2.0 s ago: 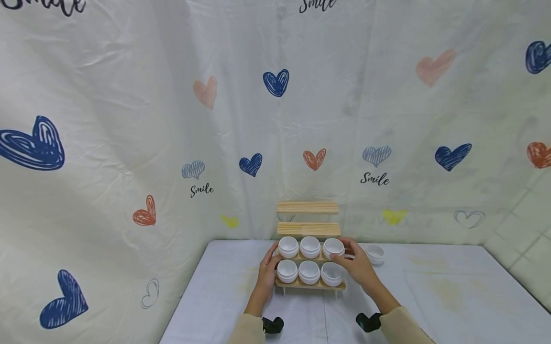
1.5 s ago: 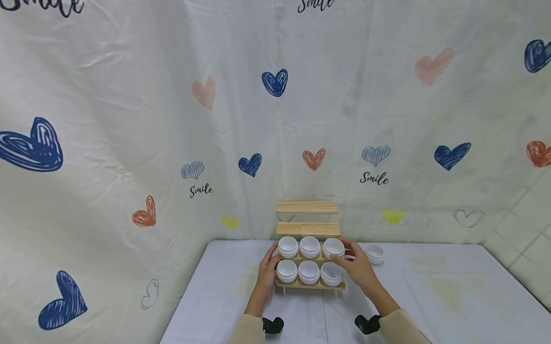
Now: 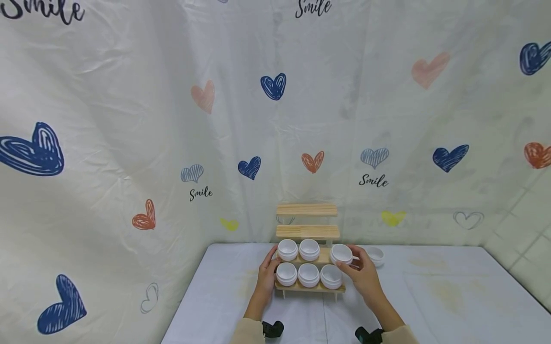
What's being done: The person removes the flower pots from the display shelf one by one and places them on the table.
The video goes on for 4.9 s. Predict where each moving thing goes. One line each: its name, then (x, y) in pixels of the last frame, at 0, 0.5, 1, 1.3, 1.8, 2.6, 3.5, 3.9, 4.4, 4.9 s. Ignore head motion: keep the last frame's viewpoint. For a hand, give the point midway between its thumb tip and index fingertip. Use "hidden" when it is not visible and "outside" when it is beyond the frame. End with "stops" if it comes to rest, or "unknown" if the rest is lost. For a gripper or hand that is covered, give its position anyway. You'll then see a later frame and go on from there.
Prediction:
small white ceramic flower pot: (341, 254) (345, 257) (350, 260) (354, 262) (359, 267) (363, 275) stops
right hand: (349, 254) (353, 256) (358, 259) (362, 261) (367, 266) (371, 274) stops

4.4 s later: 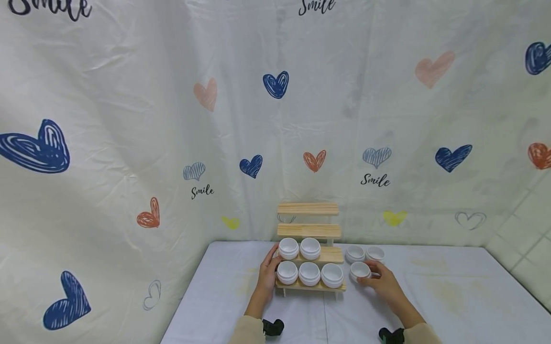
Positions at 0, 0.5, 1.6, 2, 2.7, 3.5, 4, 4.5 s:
right hand: (368, 272) (369, 272) (369, 271) (369, 270) (368, 270) (375, 261) (364, 257) (353, 251)

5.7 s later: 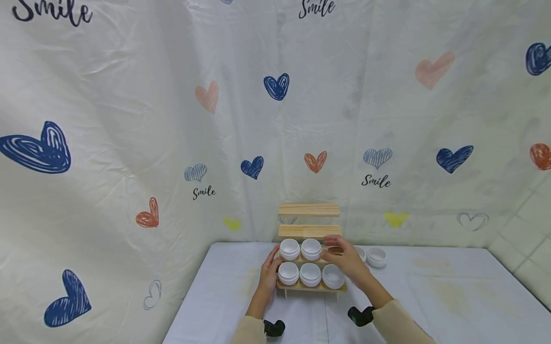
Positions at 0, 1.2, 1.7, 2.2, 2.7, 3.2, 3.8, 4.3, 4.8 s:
small white ceramic flower pot: (311, 249) (311, 249) (311, 249) (311, 249) (311, 249) (314, 246) (318, 246) (324, 250) (332, 252)
right hand: (329, 247) (319, 248) (318, 249) (318, 249) (318, 249) (321, 246) (326, 245) (330, 249) (338, 252)

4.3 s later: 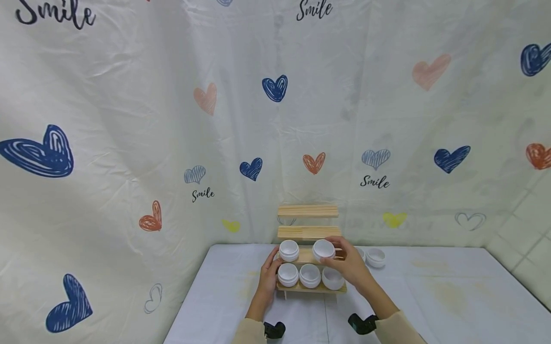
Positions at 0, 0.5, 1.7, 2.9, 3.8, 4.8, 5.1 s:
small white ceramic flower pot: (324, 250) (331, 252) (348, 262) (364, 270) (377, 276) (386, 277) (385, 274)
right hand: (330, 249) (337, 252) (355, 261) (371, 268) (385, 276) (394, 276) (394, 273)

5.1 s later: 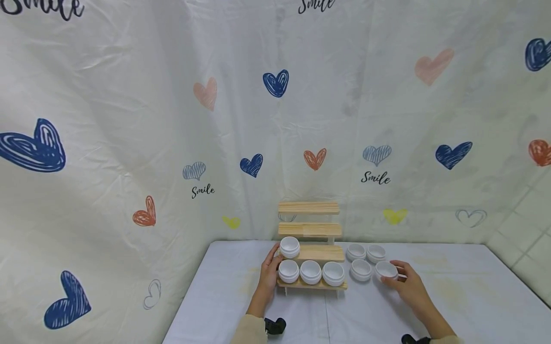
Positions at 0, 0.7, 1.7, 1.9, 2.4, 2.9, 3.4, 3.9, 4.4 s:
right hand: (394, 270) (392, 268) (392, 269) (391, 269) (391, 269) (391, 269) (391, 270) (400, 266) (391, 256)

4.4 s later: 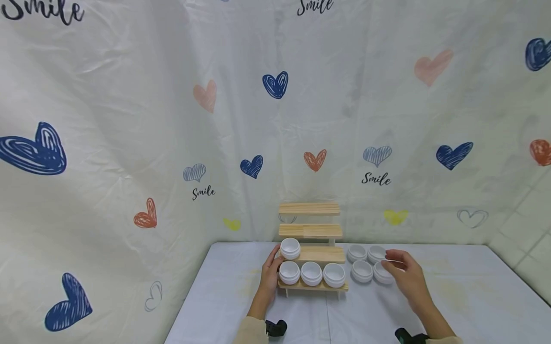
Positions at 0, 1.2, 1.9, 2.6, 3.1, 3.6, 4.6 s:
right hand: (392, 257) (330, 253) (315, 248) (306, 247) (301, 247) stops

